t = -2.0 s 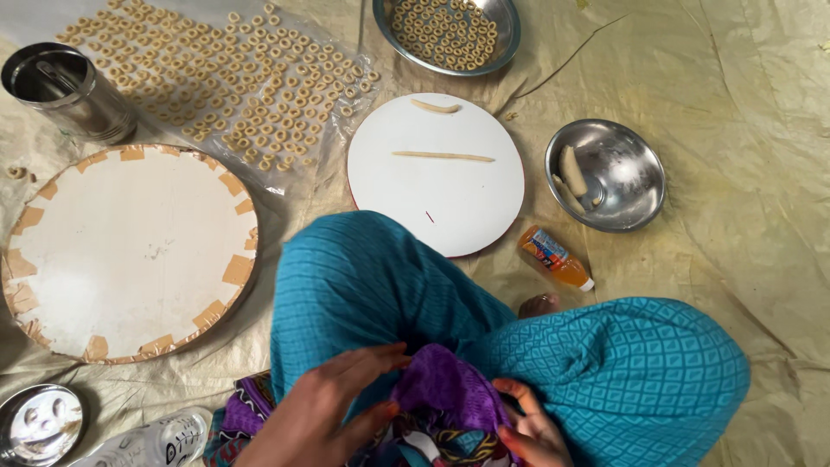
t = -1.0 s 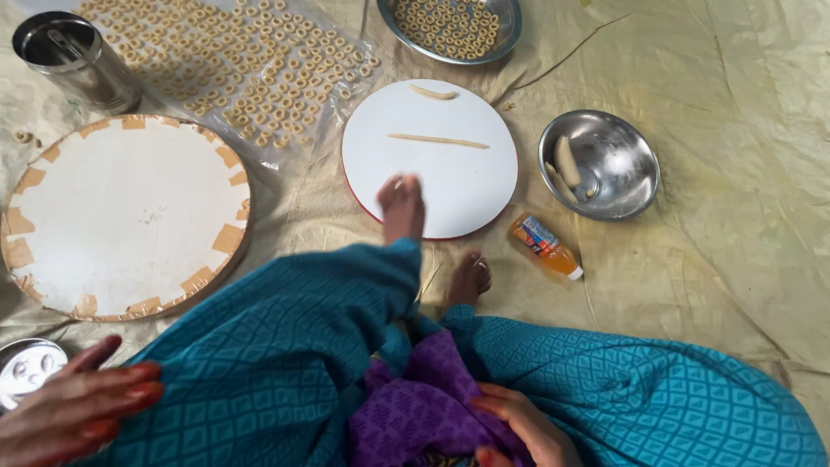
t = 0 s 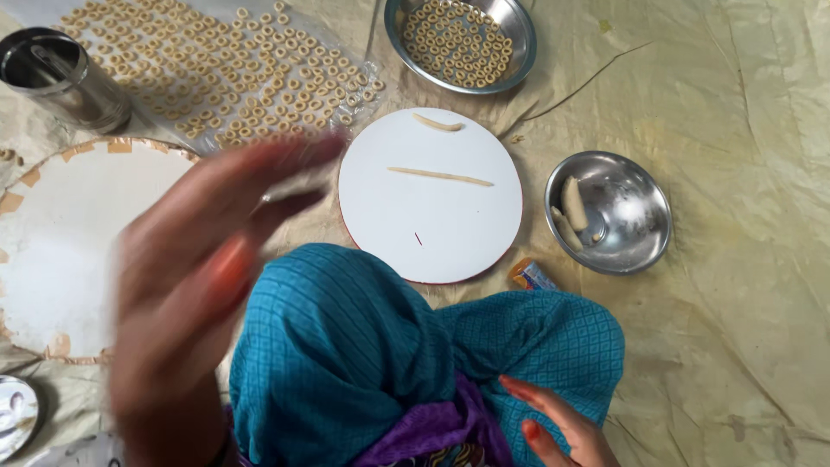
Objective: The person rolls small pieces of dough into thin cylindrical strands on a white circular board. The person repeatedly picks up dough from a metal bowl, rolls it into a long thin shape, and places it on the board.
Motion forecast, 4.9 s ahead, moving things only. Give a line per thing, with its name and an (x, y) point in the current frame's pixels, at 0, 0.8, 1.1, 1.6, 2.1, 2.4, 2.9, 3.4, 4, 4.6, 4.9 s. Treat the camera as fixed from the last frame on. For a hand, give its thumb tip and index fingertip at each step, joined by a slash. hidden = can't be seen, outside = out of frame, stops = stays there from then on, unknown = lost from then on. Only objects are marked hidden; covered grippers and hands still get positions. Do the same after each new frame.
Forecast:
left hand: (230, 260)/(265, 167) (350, 113)/(360, 105) (345, 110)/(354, 103) (348, 106)/(356, 106) (357, 107)/(367, 104) (358, 107)/(368, 104) (362, 110)/(371, 106) (364, 109)/(373, 107) (368, 111)/(379, 110) (372, 114)/(382, 113) (377, 117)/(386, 116)
right hand: (522, 421)/(509, 382) (433, 206)/(441, 191) (407, 173)/(416, 149) (402, 156)/(407, 135) (404, 188)/(402, 165) (402, 140)/(411, 116) (397, 188)/(405, 162) (425, 148)/(438, 123) (423, 151)/(431, 129) (426, 184)/(431, 164) (436, 138)/(444, 117)

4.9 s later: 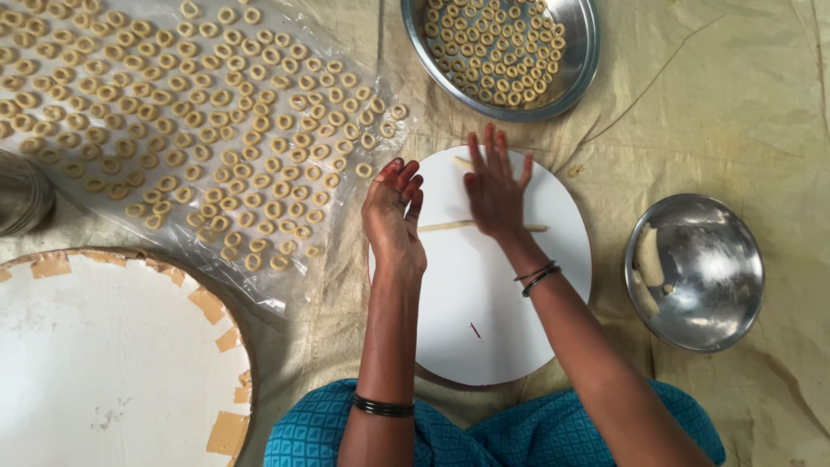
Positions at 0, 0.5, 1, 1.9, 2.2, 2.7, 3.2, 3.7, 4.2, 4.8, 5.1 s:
long thin dough strand: (475, 223) (475, 268) (481, 226) (483, 234) (483, 267) (485, 232) (485, 244) (484, 224) (482, 245) (479, 239) (481, 248)
right hand: (465, 173)/(473, 134) (473, 263)/(478, 221) (496, 178)/(506, 141) (516, 188)/(531, 154) (521, 249)/(530, 213) (531, 183)/(548, 151) (535, 202)/(550, 172) (476, 171)/(489, 132) (463, 233)/(468, 194) (426, 230)/(429, 189) (432, 245)/(428, 204)

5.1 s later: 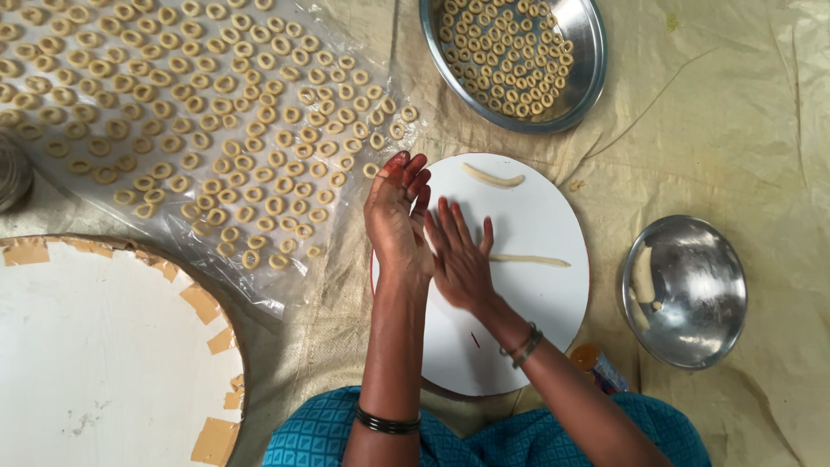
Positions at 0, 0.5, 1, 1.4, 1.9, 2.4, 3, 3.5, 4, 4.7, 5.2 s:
long thin dough strand: (482, 257) (477, 243) (474, 238) (473, 229) (473, 229) (476, 217) (480, 219) (480, 218) (488, 222) (472, 222) (465, 261)
left hand: (394, 170)/(404, 155) (385, 170)/(398, 154) (384, 170)/(395, 157) (382, 171)/(391, 160) (432, 196)/(424, 186) (485, 259)/(472, 206) (491, 268)/(475, 214) (492, 265)/(478, 210) (491, 262)/(472, 206) (465, 217)/(435, 172) (465, 220)/(437, 175)
right hand: (432, 251)/(430, 210) (421, 227)/(426, 187) (418, 204)/(419, 165) (541, 236)/(554, 204) (545, 238)/(551, 207) (498, 263)/(509, 217) (507, 252)/(517, 214) (509, 247)/(522, 208) (528, 224)/(543, 191) (529, 192)/(548, 160) (500, 249)/(513, 215)

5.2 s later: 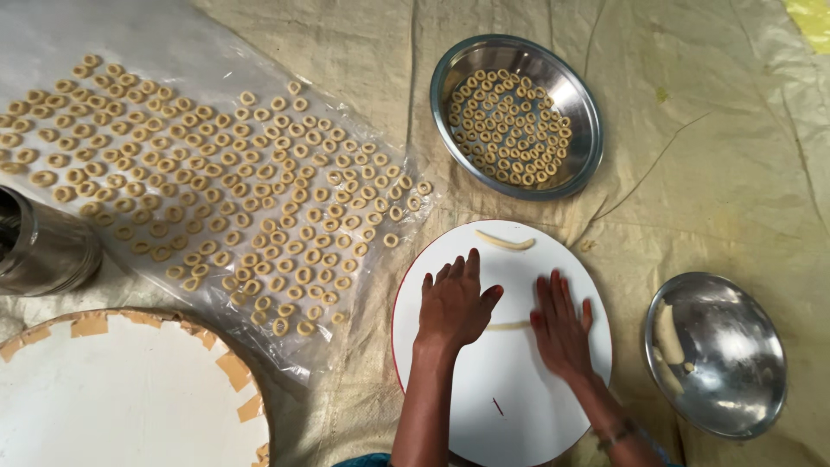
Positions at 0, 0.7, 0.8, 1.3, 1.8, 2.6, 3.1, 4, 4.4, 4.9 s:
long thin dough strand: (503, 326) (508, 296) (507, 312) (509, 326) (502, 318) (499, 330) (496, 291) (495, 293) (495, 335) (497, 297)
left hand: (499, 288)/(470, 249) (494, 285)/(463, 247) (495, 280)/(461, 241) (424, 230)/(407, 212) (408, 232)/(400, 216) (412, 232)/(405, 216) (415, 233)/(411, 216) stops
right hand: (535, 312)/(543, 279) (535, 260)/(545, 228) (535, 286)/(543, 252) (454, 318)/(453, 279) (437, 308)/(438, 268) (420, 346)/(429, 299) (420, 261)/(425, 220) (482, 241)/(488, 206) (501, 325)/(502, 287) (530, 239)/(541, 205)

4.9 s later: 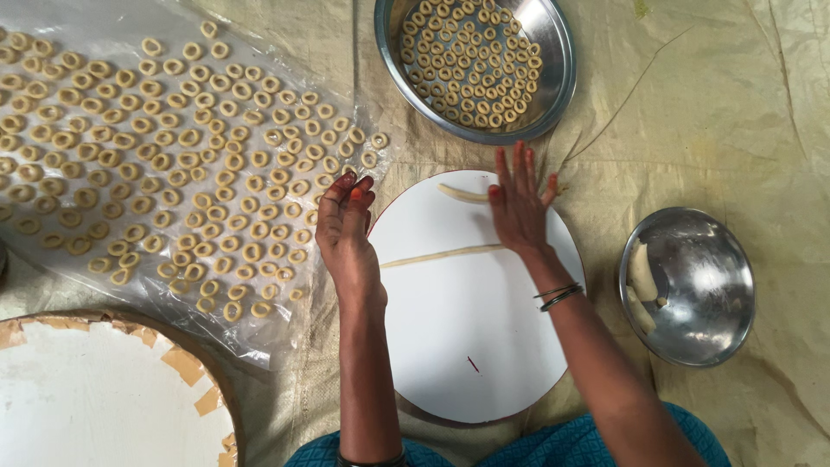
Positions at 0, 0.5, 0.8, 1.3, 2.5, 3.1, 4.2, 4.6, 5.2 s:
long thin dough strand: (456, 252) (461, 295) (462, 250) (461, 269) (465, 266) (465, 291) (459, 273) (459, 269) (466, 255)
right hand: (488, 189)/(500, 151) (514, 262)/(517, 225) (492, 187)/(504, 151) (420, 278)/(416, 238) (388, 259)/(377, 220) (432, 298)/(423, 259) (454, 242)/(457, 202) (508, 224)/(513, 187) (519, 187)/(531, 153)

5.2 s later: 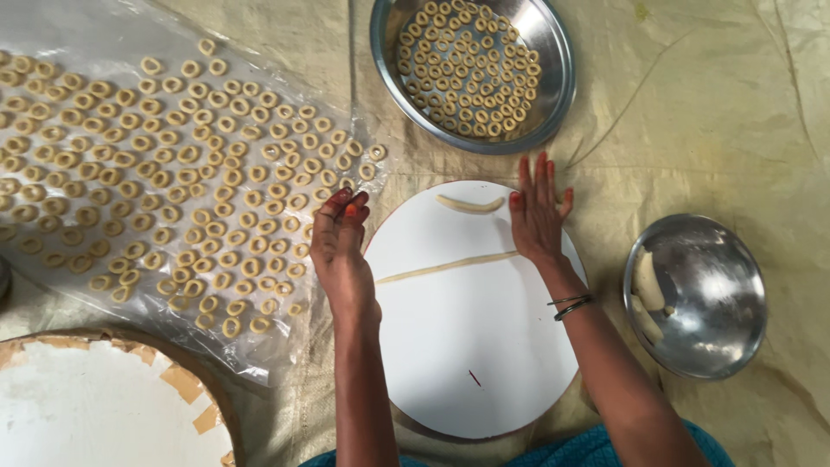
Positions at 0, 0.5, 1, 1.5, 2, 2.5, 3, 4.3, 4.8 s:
long thin dough strand: (462, 262) (463, 266) (461, 272) (459, 273) (454, 271) (459, 290) (457, 271) (455, 295) (446, 256)
left hand: (353, 209)/(349, 192) (343, 207)/(342, 188) (339, 204)/(338, 186) (341, 207)/(338, 187) (338, 209)/(337, 191) (341, 204)/(342, 191) (345, 206)/(345, 191) (334, 203)/(335, 188) (329, 208)/(331, 187)
right hand: (514, 193)/(525, 157) (377, 254)/(376, 211) (384, 266)/(375, 223) (409, 264)/(404, 224) (404, 258)/(401, 219) (474, 268)/(481, 228) (501, 198)/(510, 164) (397, 303)/(392, 258) (355, 226)/(354, 187)

